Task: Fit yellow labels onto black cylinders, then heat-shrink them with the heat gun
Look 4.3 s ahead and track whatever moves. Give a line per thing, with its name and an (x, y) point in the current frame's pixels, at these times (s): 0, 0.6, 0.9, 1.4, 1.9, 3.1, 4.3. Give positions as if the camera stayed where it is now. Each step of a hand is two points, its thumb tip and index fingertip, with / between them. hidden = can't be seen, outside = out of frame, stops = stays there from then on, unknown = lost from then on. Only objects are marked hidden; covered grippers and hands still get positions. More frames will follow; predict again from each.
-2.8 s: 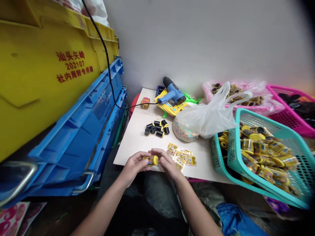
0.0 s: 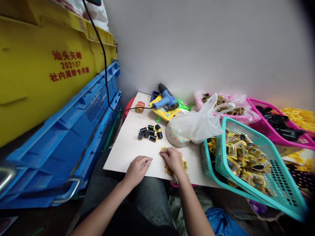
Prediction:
black cylinder with yellow cap: (153, 138) (153, 138) (154, 139) (154, 159) (153, 168) (245, 160) hidden
yellow label sleeve: (163, 151) (147, 159) (142, 158) (144, 159) (146, 166) (238, 157) hidden
yellow label sleeve: hidden hidden hidden (167, 151) (167, 151) (167, 151) (147, 158)
left hand: (149, 161)/(153, 161) (148, 155)/(146, 153) (143, 158)/(141, 152) (144, 155)/(144, 155) (152, 169)/(151, 163) (163, 165)/(160, 159) (149, 156)/(147, 153)
right hand: (161, 152)/(164, 152) (153, 149)/(155, 143) (152, 139)/(154, 136) (157, 160)/(153, 155) (159, 164)/(149, 158) (219, 164)/(244, 159) (158, 145)/(158, 141)

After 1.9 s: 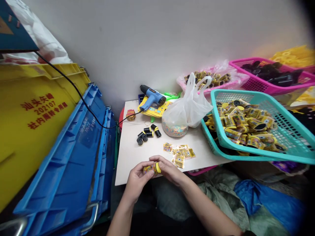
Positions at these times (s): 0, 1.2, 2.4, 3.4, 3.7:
black cylinder with yellow cap: (154, 168) (224, 130) hidden hidden hidden
yellow label sleeve: (149, 169) (221, 129) hidden hidden hidden
black cylinder with yellow cap: (157, 132) (157, 132) (157, 132) (152, 160) (151, 165)
yellow label sleeve: (168, 147) (168, 147) (151, 160) (145, 165) (147, 166)
left hand: (154, 170)/(153, 164) (161, 164)/(160, 157) (149, 159)/(148, 156) (139, 163)/(142, 159) (148, 167)/(148, 163)
right hand: (159, 163)/(150, 161) (210, 142)/(224, 129) (155, 145)/(155, 141) (153, 163)/(155, 155) (152, 175)/(154, 161)

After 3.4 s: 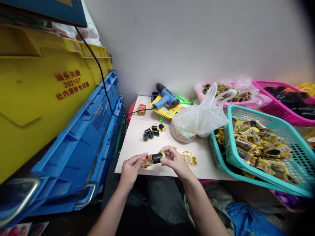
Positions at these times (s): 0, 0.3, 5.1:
left hand: (145, 157)/(147, 154) (154, 163)/(154, 160) (161, 160)/(158, 157)
right hand: (160, 160)/(161, 154) (157, 171)/(160, 159) unknown

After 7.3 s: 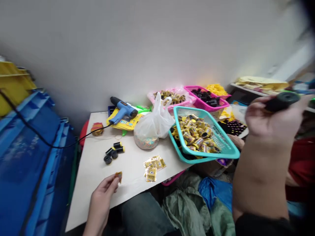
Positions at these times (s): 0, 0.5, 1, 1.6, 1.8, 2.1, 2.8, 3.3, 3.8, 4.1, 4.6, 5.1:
black cylinder with yellow cap: (282, 102) (130, 165) (128, 172) (129, 189) (133, 193) (147, 182) hidden hidden hidden hidden hidden hidden
yellow label sleeve: (119, 176) (116, 181) (116, 178) (122, 193) (129, 195) (142, 182) hidden hidden hidden hidden hidden hidden
black cylinder with yellow cap: (120, 149) (120, 149) (120, 149) (120, 149) (120, 149) (120, 149) (120, 149) (120, 149) (120, 149) (120, 149) (120, 149) (121, 164)
yellow label sleeve: hidden hidden hidden hidden hidden hidden hidden (127, 165) (127, 174) (121, 170) (106, 178) (100, 182)
left hand: (121, 178)/(118, 175) (116, 182)/(112, 175) (114, 176)/(118, 174) (132, 192)/(131, 186) (141, 195)/(138, 189) (145, 180)/(144, 172) (147, 161)/(148, 162) (125, 169)/(130, 167) (122, 173)/(121, 166) (112, 178)/(110, 175) (106, 178)/(103, 171) (96, 183)/(98, 180)
right hand: (276, 96)/(230, 104) (131, 168)/(132, 160) (129, 171)/(129, 168) (134, 180)/(122, 182) (140, 185)/(129, 186) (146, 195)/(141, 177) (155, 168)/(153, 162) (138, 166)/(137, 164) (126, 173)/(129, 174) (120, 173)/(123, 176) (115, 163)/(120, 167) (120, 162)/(120, 159)

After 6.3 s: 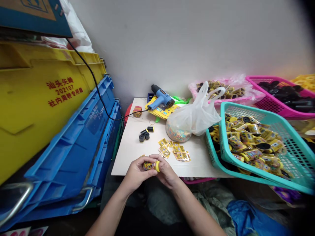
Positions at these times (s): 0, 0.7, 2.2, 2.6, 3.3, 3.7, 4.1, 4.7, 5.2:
black cylinder with yellow cap: (151, 128) (151, 128) (151, 128) (156, 136) (154, 160) (150, 165) (154, 170) hidden hidden
yellow label sleeve: hidden (144, 161) (143, 159) (137, 155) (147, 159) (145, 165) (148, 171) hidden hidden
yellow label sleeve: hidden hidden hidden hidden hidden hidden hidden (167, 152) (155, 150)
left hand: (158, 171)/(154, 164) (144, 162)/(147, 159) (142, 158)/(141, 156) (136, 155)/(136, 154) (144, 160)/(146, 156) (151, 168)/(151, 161) (156, 173)/(155, 165) (171, 160)/(171, 153) (158, 151)/(157, 151)
right hand: (160, 163)/(148, 158) (223, 137)/(234, 125) (150, 128)/(151, 125) (155, 135)/(155, 132) (153, 162)/(152, 155) (155, 164)/(150, 158) (158, 163)/(150, 162) unknown

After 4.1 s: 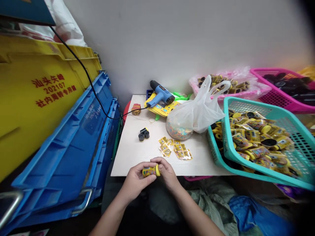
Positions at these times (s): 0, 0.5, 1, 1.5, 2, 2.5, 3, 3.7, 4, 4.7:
black cylinder with yellow cap: (147, 134) (147, 134) (147, 134) (147, 134) (147, 133) (154, 152) (153, 164) (158, 170) (185, 162) hidden
yellow label sleeve: hidden (167, 151) (155, 149) (147, 154) (134, 156) (142, 156) (148, 164) (153, 169) (182, 161) hidden
left hand: (157, 175)/(155, 166) (172, 159)/(172, 152) (159, 150)/(157, 150) (149, 157)/(144, 147) (132, 155)/(132, 152) (138, 154)/(141, 154) (150, 162)/(150, 159) (163, 173)/(160, 166) (178, 161)/(174, 146) (151, 152)/(156, 150)

